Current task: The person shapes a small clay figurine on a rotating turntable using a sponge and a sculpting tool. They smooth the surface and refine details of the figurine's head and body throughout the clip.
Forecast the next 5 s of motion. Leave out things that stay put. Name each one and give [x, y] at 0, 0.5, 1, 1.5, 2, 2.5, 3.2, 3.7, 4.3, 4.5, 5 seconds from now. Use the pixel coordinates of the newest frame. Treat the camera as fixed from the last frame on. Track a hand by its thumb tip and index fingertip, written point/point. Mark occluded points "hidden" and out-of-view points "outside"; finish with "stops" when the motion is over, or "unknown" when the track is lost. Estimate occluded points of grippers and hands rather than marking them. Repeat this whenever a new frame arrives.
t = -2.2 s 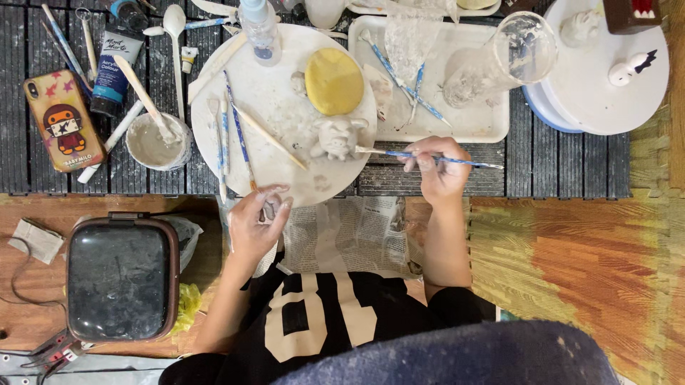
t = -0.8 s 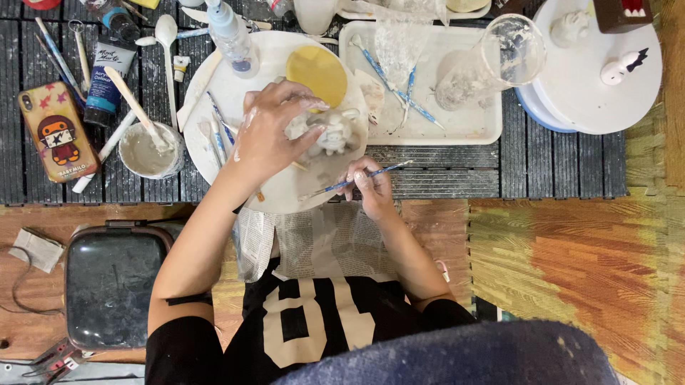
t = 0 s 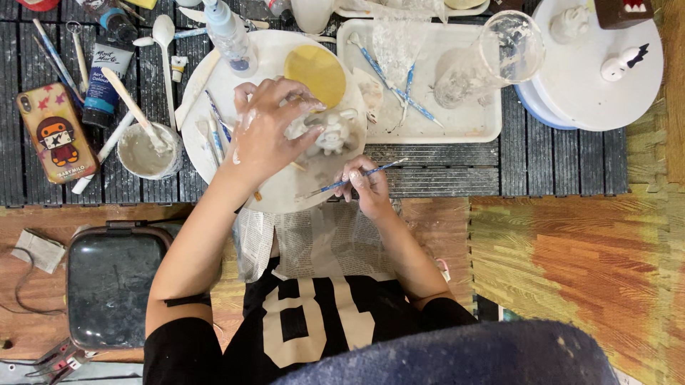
blue-handled paintbrush: [356, 178] [354, 176] [356, 161] [379, 168] [404, 162] [426, 161] [392, 192] [424, 166] [405, 177] [401, 170] [404, 175]
left hand: [318, 133]/[317, 111] [245, 154]/[238, 131] [270, 205]/[266, 199] [270, 211]/[268, 208] [293, 219]/[288, 205] [321, 207]/[313, 182] stops
right hand: [353, 171]/[348, 176] [355, 168]/[348, 174] [357, 150]/[349, 158] [387, 160]/[377, 164] [396, 162]/[401, 158] [424, 159]/[421, 156] [378, 182]/[386, 179] [421, 161]/[423, 160] [393, 171]/[400, 164] [386, 163]/[393, 157] [387, 168]/[392, 161]

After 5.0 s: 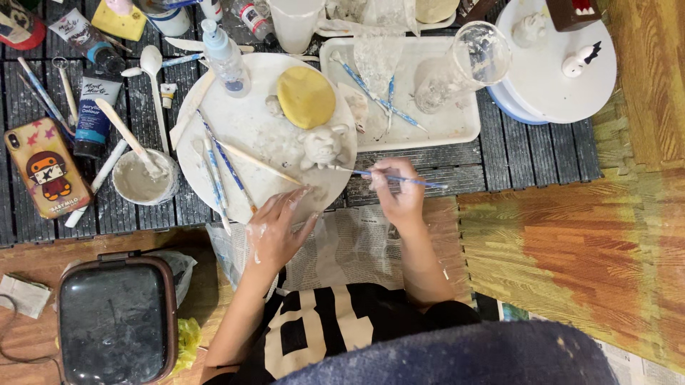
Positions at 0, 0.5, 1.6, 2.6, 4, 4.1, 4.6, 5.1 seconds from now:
blue-handled paintbrush: [392, 178] [370, 188] [376, 178] [402, 144] [384, 136] [376, 155] [376, 160] [367, 165]
left hand: [314, 214]/[305, 186] [314, 215]/[305, 187] [314, 214]/[305, 187] [307, 217]/[298, 193] [312, 199]/[277, 152] [311, 197]/[275, 151] [317, 205]/[274, 151] [328, 210]/[287, 156]
right hand: [375, 172]/[379, 165] [350, 179]/[355, 171] [358, 173]/[367, 172] [395, 157]/[390, 149] [367, 148]/[376, 143] [359, 159]/[366, 156] [359, 173]/[366, 169] [347, 171]/[357, 169]

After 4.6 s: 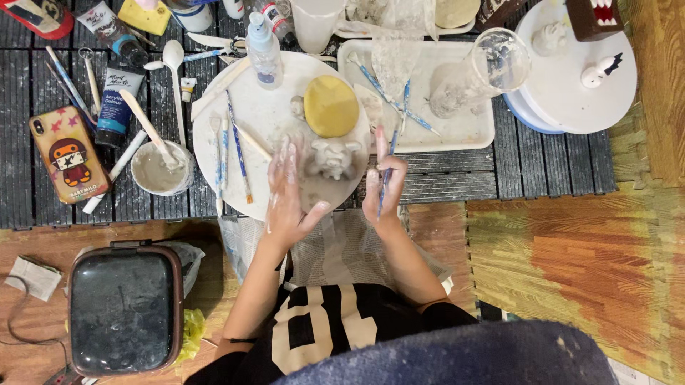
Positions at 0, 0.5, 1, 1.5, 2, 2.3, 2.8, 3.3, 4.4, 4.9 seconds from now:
blue-handled paintbrush: [390, 160] [380, 164] [424, 161] [449, 180] [408, 145] [393, 141] [395, 143] [398, 146] [410, 141] [417, 146]
left hand: [329, 202]/[290, 147] [339, 208]/[302, 152] [343, 206]/[311, 154] [342, 207]/[307, 154] [340, 207]/[298, 154] [340, 208]/[300, 153] [338, 207]/[301, 153] [339, 207]/[301, 154] [336, 206]/[296, 152] [329, 200]/[295, 155]
right hand: [372, 172]/[379, 168] [360, 169]/[370, 168] [405, 158]/[412, 159] [439, 180]/[434, 158] [393, 141]/[390, 138] [380, 141]/[374, 138] [385, 143]/[374, 139] [382, 143]/[376, 141] [397, 139]/[387, 140] [413, 142]/[402, 144]

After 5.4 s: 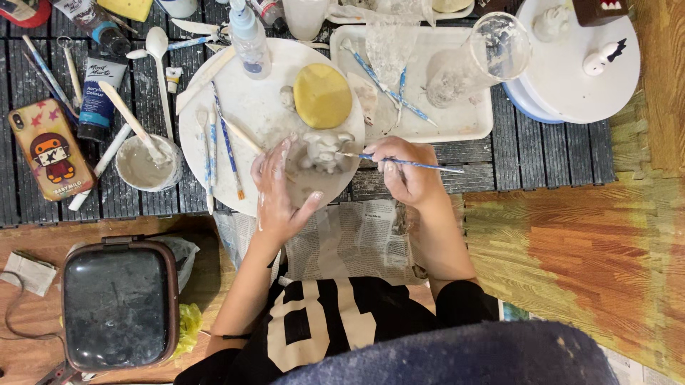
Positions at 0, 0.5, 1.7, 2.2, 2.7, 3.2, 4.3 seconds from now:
blue-handled paintbrush: [400, 161] [412, 165] [409, 167] [379, 195] [389, 192] [398, 194] [360, 178]
left hand: [323, 193]/[287, 146] [311, 188]/[283, 148] [285, 185]/[263, 144] [288, 183]/[266, 145] [291, 184]/[267, 144] [298, 187]/[276, 147] [290, 180]/[288, 137]
right hand: [384, 158]/[379, 155] [401, 163]/[398, 157] [392, 160]/[386, 158] [361, 187]/[360, 183] [370, 187]/[371, 184] [382, 189]/[386, 183] [340, 167]/[348, 162]

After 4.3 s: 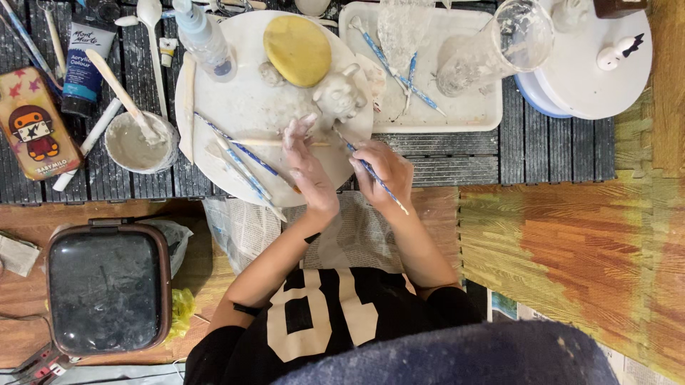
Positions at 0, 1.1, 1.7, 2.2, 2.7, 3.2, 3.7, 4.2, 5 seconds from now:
blue-handled paintbrush: [369, 169] [372, 157] [391, 168] [409, 135] [395, 131] [373, 125] [380, 135] [385, 129] [346, 128]
small gray clay figurine: [338, 97] [338, 97] [338, 97] [338, 97] [338, 97] [339, 144] [338, 147] [338, 145] [323, 143]
left hand: [296, 167]/[294, 120] [289, 167]/[290, 119] [290, 169]/[291, 122] [324, 198]/[283, 144] [330, 211]/[292, 143] [317, 185]/[289, 114] [319, 209]/[297, 116] [316, 202]/[303, 118] [313, 193]/[282, 112]
right hand: [349, 156]/[359, 151] [351, 139]/[353, 137] [374, 157]/[371, 152] [393, 141]/[393, 134] [367, 126]/[383, 122] [354, 128]/[364, 130] [359, 132]/[373, 135] [354, 127]/[377, 126] [326, 142]/[340, 134]

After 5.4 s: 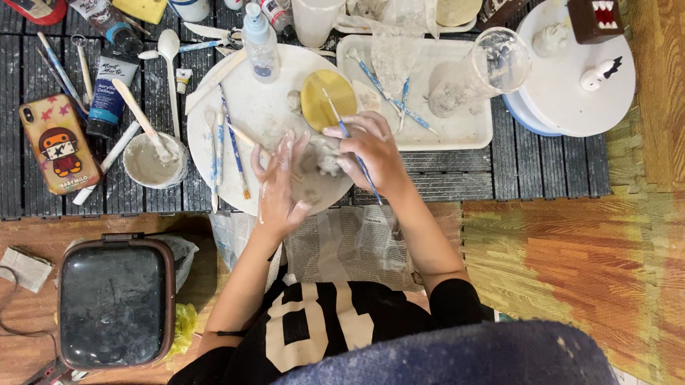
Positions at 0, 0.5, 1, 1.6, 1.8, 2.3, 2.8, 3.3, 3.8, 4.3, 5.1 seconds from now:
blue-handled paintbrush: [352, 147] [346, 153] [350, 146] [373, 153] [378, 157] [367, 163] [391, 153] [399, 149] [385, 149] [333, 131] [385, 142]
left hand: [312, 200]/[287, 136] [278, 187]/[271, 124] [291, 186]/[276, 131] [325, 215]/[305, 137] [324, 213]/[304, 138] [328, 228]/[298, 140] [332, 229]/[300, 142] [312, 206]/[277, 134] [318, 206]/[288, 138] [296, 206]/[288, 143] [295, 208]/[283, 142]
right hand: [337, 158]/[345, 151] [331, 165]/[337, 154] [334, 161]/[342, 148] [356, 158]/[362, 154] [355, 160]/[365, 153] [344, 171]/[360, 163] [359, 150]/[383, 145] [367, 146]/[390, 141] [352, 142]/[374, 141] [312, 142]/[327, 129] [357, 134]/[373, 138]

